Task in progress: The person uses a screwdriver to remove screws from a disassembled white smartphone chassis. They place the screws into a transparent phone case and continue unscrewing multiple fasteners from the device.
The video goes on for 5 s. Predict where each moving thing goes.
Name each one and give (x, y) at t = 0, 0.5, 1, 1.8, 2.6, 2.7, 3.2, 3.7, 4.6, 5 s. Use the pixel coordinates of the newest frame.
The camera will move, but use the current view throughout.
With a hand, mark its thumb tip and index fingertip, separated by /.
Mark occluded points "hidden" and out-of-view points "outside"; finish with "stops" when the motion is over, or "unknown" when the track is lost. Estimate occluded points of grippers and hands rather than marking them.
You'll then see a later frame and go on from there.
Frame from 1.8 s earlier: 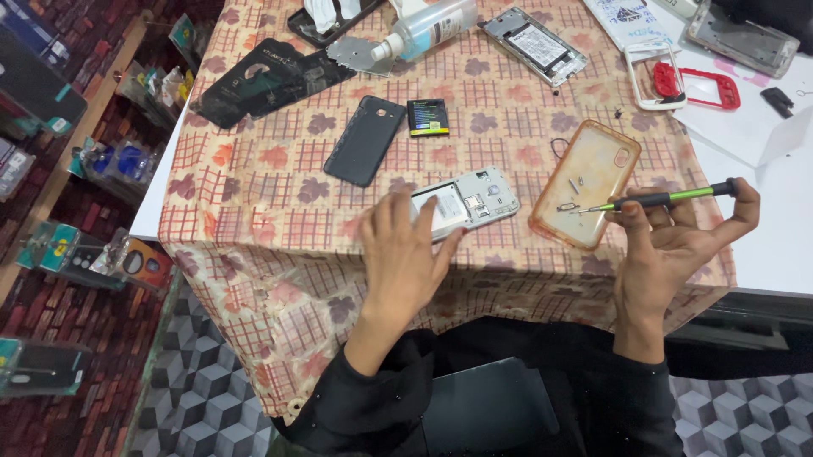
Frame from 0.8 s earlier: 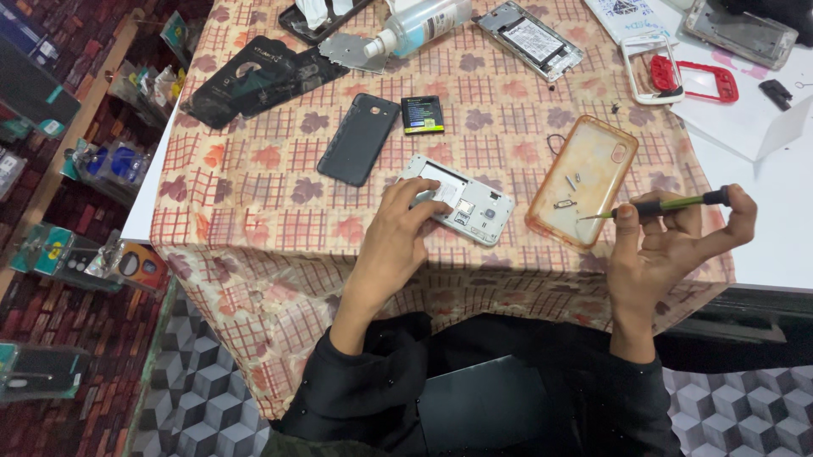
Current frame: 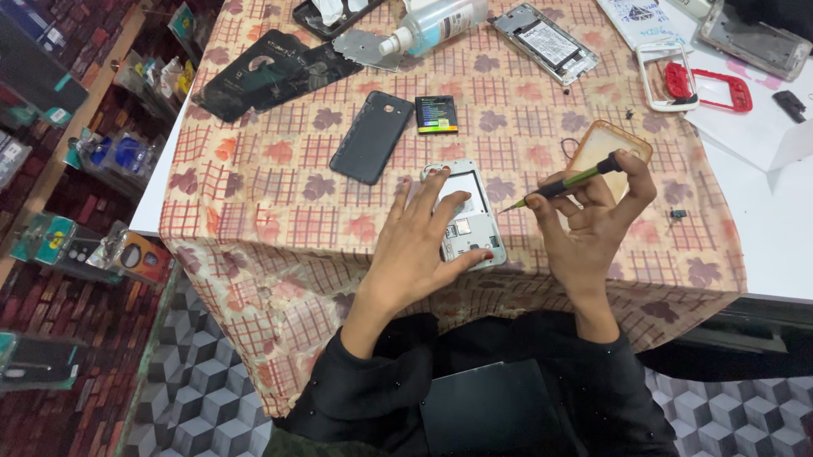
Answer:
green and black screwdriver: (563, 185) (677, 201) (670, 198) (694, 195) (725, 205) (722, 205) (620, 210) (568, 217) (555, 214) (536, 196)
tiny screw: hidden hidden hidden hidden hidden hidden (520, 228) (490, 232) (490, 229) (491, 214)
left hand: (483, 254)/(461, 195) (468, 249)/(486, 227) (467, 249)/(486, 226) (540, 235)/(547, 219) (594, 214)/(602, 200) (585, 211)/(582, 197) (510, 233)/(501, 228) (481, 237)/(466, 219) (484, 232)/(474, 220) (471, 223)/(478, 199)
right hand: (537, 193)/(620, 160) (648, 206)/(751, 191) (637, 204)/(736, 186) (660, 206)/(775, 190) (690, 205)/(811, 210) (691, 208)/(806, 212) (588, 209)/(701, 203) (536, 220)/(634, 209) (522, 222)/(606, 204) (509, 208)/(577, 175)

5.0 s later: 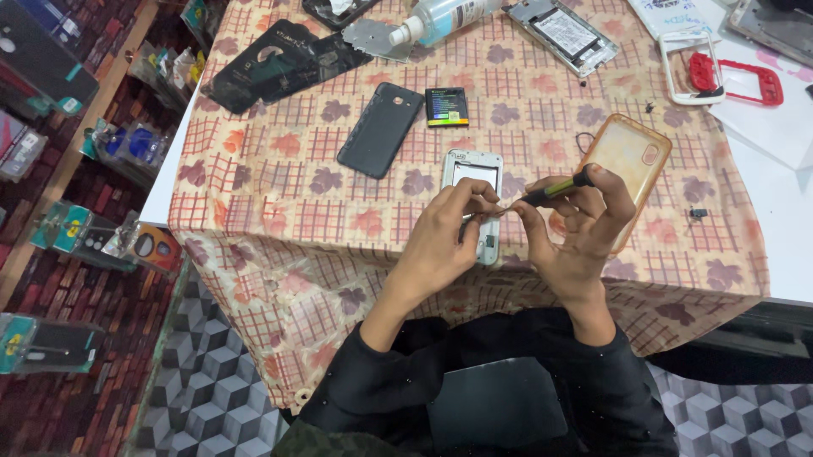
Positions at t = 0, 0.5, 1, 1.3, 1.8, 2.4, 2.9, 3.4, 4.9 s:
green and black screwdriver: (547, 193) (540, 198) (535, 201) (532, 202) (533, 177) (537, 181) (530, 187) (535, 184) (596, 166)
left hand: (479, 219)/(487, 195) (477, 227)/(493, 194) (476, 233)/(495, 196) (479, 232)/(498, 188) (479, 230)/(486, 186) (481, 230)/(484, 186) (485, 225)/(482, 187) (464, 211)/(461, 169) (474, 218)/(473, 187)
right hand: (519, 205)/(591, 172) (513, 210)/(573, 185) (509, 211)/(565, 190) (507, 213)/(561, 191) (512, 195)/(573, 149) (507, 194)/(573, 150) (509, 196)/(550, 169) (520, 203)/(573, 165) (564, 179)/(666, 138)

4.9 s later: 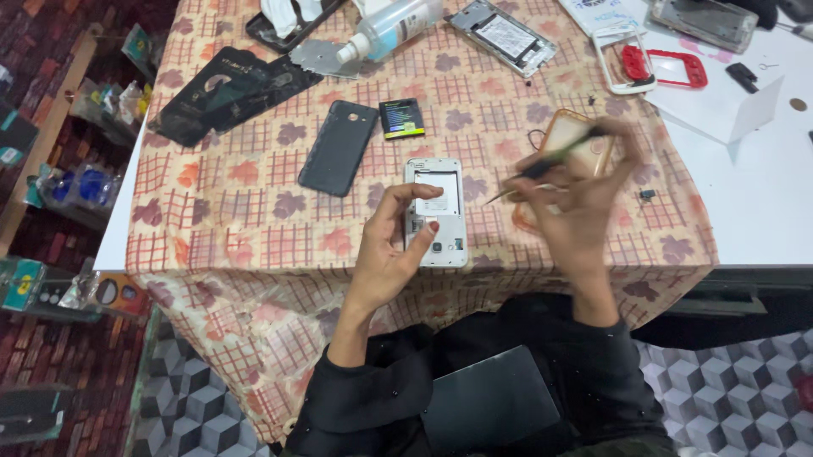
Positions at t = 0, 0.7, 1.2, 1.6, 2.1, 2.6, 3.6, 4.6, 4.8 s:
green and black screwdriver: (546, 163) (640, 182) (645, 180) (634, 175) (636, 179) (634, 181) (633, 157) (687, 168) (647, 180)
left hand: (438, 225)/(433, 195) (429, 237)/(450, 210) (442, 266)/(467, 219) (454, 272)/(469, 209) (459, 270)/(465, 208) (462, 271)/(465, 210) (473, 224)/(488, 200) (526, 203)/(504, 189) (472, 245)/(458, 242)
right hand: (519, 178)/(605, 130) (605, 201)/(702, 162) (608, 199)/(711, 163) (600, 195)/(695, 156) (601, 196)/(699, 159) (599, 200)/(695, 161) (598, 173)/(703, 147) (630, 184)/(773, 182) (603, 195)/(735, 173)

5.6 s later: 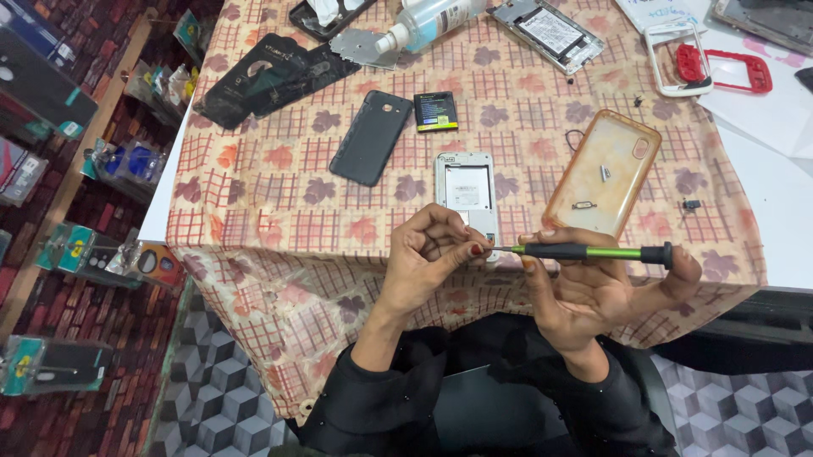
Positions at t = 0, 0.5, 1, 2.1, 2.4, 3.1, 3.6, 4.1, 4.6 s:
green and black screwdriver: (581, 251) (567, 247) (568, 250) (527, 236) (519, 242) (522, 233) (531, 230) (521, 232) (528, 229)
left hand: (475, 246)/(464, 233) (480, 245)/(463, 240) (477, 249)/(460, 239) (481, 259)/(487, 238) (481, 256)/(485, 230) (463, 269)/(465, 236) (461, 271)/(462, 248) stops
right hand: (530, 254)/(563, 233) (525, 249)/(611, 236) (529, 255)/(618, 248) (510, 254)/(557, 217) (509, 262)/(544, 228) (511, 246)/(553, 214) (514, 248)/(548, 215) (507, 245)/(548, 206) (510, 252)/(542, 207)

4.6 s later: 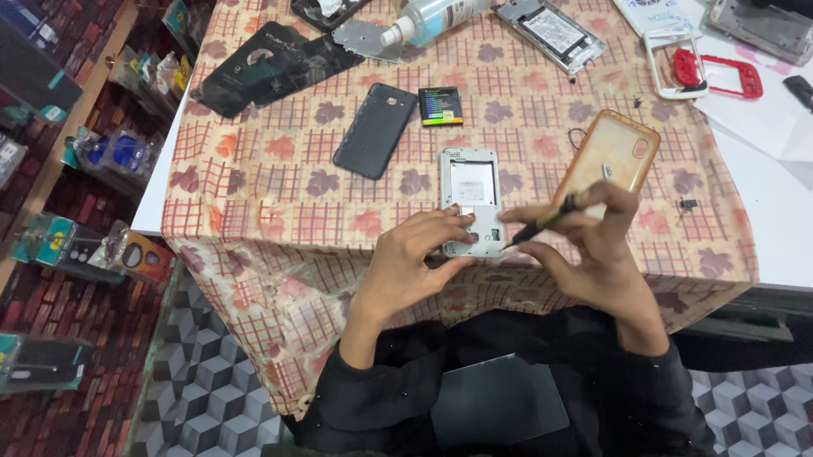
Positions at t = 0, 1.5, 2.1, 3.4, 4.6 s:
green and black screwdriver: (539, 223) (618, 193) (563, 179) (583, 194) (525, 195)
tiny screw: hidden hidden (523, 213) (504, 221) hidden
left hand: (468, 261)/(465, 240) (475, 249)/(473, 240) (505, 220)/(513, 209) (497, 231)/(499, 220) (474, 231)/(489, 217)
right hand: (519, 246)/(555, 201) (609, 221)/(611, 215) (546, 214)/(554, 201) (546, 201)/(637, 163) (508, 212)/(560, 173)

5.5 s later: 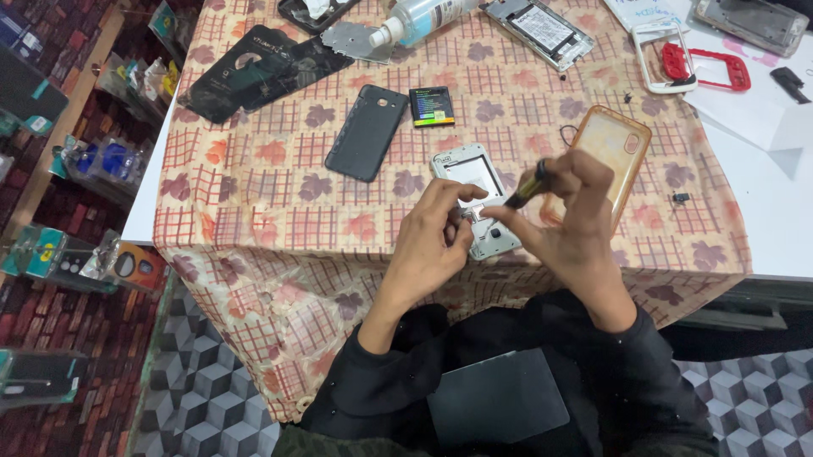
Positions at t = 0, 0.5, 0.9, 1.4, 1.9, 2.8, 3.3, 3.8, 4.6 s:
white smartphone chassis: (476, 202) (477, 202) (480, 202) (479, 202) (476, 201) (483, 199) stops
green and black screwdriver: (521, 193) (526, 188) (518, 190) (524, 192) (524, 198) (714, 174) (663, 178) (644, 179) (630, 171)
left hand: (464, 224)/(482, 195) (464, 223)/(480, 193) (464, 220)/(478, 194) (466, 220)/(479, 194) (464, 221)/(479, 196) (479, 230)/(485, 207) (499, 261)/(500, 221) stops
right hand: (495, 207)/(563, 161) (507, 211)/(554, 157) (508, 214)/(545, 174) (505, 208)/(555, 166) (492, 211)/(564, 169) (687, 190)/(809, 176) (630, 192)/(663, 146) (611, 202)/(653, 154) (595, 188)/(604, 154)

